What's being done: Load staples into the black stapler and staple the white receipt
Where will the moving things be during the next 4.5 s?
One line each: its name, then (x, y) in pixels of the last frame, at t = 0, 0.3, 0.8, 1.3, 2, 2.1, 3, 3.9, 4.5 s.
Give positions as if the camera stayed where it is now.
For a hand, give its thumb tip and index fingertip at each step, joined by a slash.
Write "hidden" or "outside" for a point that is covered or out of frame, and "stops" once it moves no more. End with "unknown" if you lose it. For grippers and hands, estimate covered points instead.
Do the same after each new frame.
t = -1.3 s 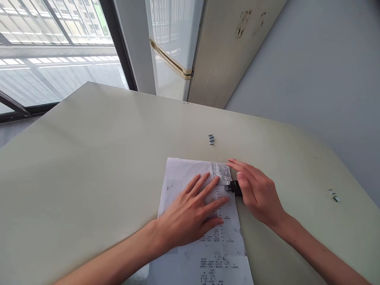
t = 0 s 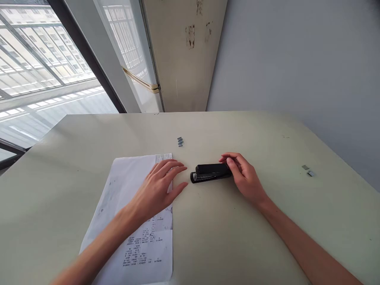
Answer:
black stapler: (213, 172) (212, 172) (212, 173) (212, 174) (212, 191) (213, 191) (214, 196) (212, 197) (216, 177)
left hand: (187, 184)/(190, 170) (198, 183)/(199, 175) (196, 191)/(192, 158) (167, 157)/(178, 160) (170, 161)/(181, 162) (171, 161)/(182, 162) (177, 176)/(177, 160) (179, 174)/(176, 162) (180, 171)/(180, 155)
right hand: (229, 159)/(222, 159) (230, 159)/(223, 158) (228, 160)/(223, 160) (214, 178)/(215, 170) (211, 183)/(206, 180) (211, 182)/(206, 180) (212, 186)/(203, 181) (211, 195)/(201, 183) (215, 174)/(214, 164)

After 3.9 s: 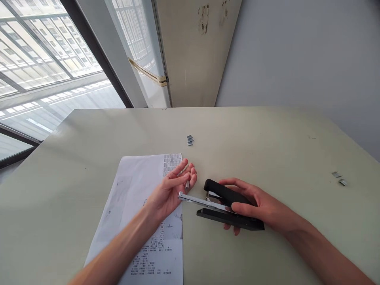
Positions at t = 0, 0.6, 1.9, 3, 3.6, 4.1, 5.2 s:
black stapler: (229, 206) (233, 182) (163, 142) (161, 137) stops
white printed receipt paper: (142, 215) (142, 215) (142, 215) (133, 233) (265, 213) (309, 215) (309, 215)
short silver staple strip: (188, 184) hidden hidden (212, 193) (335, 172) (346, 174) (345, 179)
left hand: (190, 177)/(187, 163) (192, 175)/(191, 156) (182, 177)/(184, 181) (147, 210)/(157, 191) (251, 210)/(252, 185) (236, 187)/(241, 176) (153, 176)/(158, 178)
right hand: (229, 205)/(214, 187) (233, 180)/(230, 167) (163, 147)/(162, 137) (215, 200)/(211, 193) (337, 176)/(341, 172) (370, 177)/(367, 175) (221, 171)/(213, 156)

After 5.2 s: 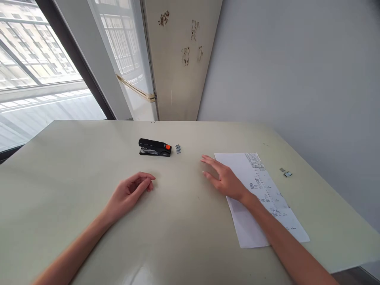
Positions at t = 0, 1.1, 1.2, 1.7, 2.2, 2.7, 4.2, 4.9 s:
black stapler: (155, 148) (155, 148) (155, 148) (155, 148) (155, 148) (153, 155) (203, 192) (201, 191)
left hand: (151, 180)/(153, 182) (153, 178)/(154, 181) (153, 179)/(154, 181) (154, 178)/(155, 181) (148, 158)/(138, 142) (154, 162)/(144, 152) (194, 201)/(191, 185) (195, 200)/(191, 188)
right hand: (206, 173)/(199, 161) (186, 174)/(186, 161) (187, 172)/(187, 160) (196, 169)/(190, 159) (198, 170)/(192, 162) (198, 172)/(191, 164) (218, 178)/(209, 180) (220, 184)/(210, 183)

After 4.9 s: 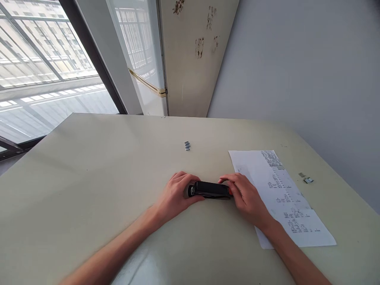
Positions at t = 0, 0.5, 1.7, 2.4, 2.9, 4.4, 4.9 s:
short silver staple strip: (188, 150) (188, 150) (188, 150) (188, 150) (186, 154) (173, 173) (187, 189)
left hand: (203, 198)/(199, 186) (204, 196)/(195, 195) (188, 195)/(187, 193) (186, 154)/(182, 151) (186, 154)/(182, 155) (178, 175)/(177, 172) (189, 191)/(194, 189)
right hand: (231, 184)/(220, 182) (213, 196)/(211, 188) stops

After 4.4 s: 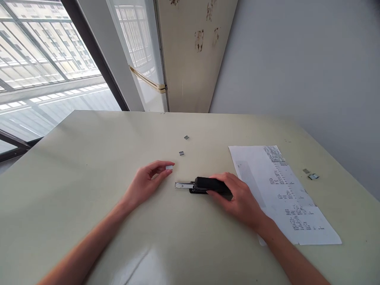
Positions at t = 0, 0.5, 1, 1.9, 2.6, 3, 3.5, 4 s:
black stapler: (211, 187) (211, 186) (211, 186) (205, 199) (206, 195) (206, 195) (225, 186) (280, 192)
white printed receipt paper: (277, 191) (277, 191) (277, 191) (277, 191) (277, 191) (277, 191) (278, 188) (210, 212)
short silver staple strip: (169, 168) (183, 184) (183, 186) hidden hidden hidden hidden hidden
short silver staple strip: (182, 154) (182, 154) (182, 154) (182, 154) (182, 154) (183, 140) stops
left hand: (173, 169)/(174, 167) (185, 186)/(190, 184) (184, 188)/(188, 183) (191, 202)/(186, 198) (179, 175)/(181, 170) (185, 156)/(186, 149) (228, 189)/(236, 177) (178, 191)/(187, 183)
right hand: (211, 191)/(210, 182) (211, 190)/(210, 182) (211, 191)/(209, 181) (205, 202)/(202, 193) (203, 200)/(202, 190) (202, 199)/(202, 189) (225, 193)/(227, 182) (283, 198)/(285, 191)

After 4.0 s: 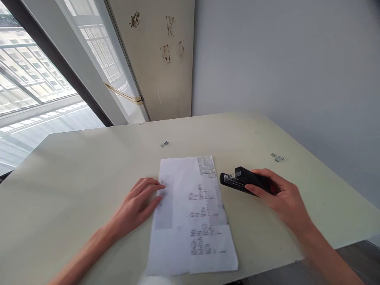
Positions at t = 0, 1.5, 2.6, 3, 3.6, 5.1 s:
black stapler: (246, 180) (200, 188) (188, 191) stops
white printed receipt paper: (191, 211) (155, 234) stops
left hand: (160, 197)/(167, 188) (168, 211)/(176, 195) (178, 225)/(183, 202) stops
right hand: (247, 185)/(251, 179) (203, 183)/(201, 177) (180, 178)/(181, 172) (182, 179)/(183, 173) (185, 176)/(183, 174) (185, 177)/(183, 174)

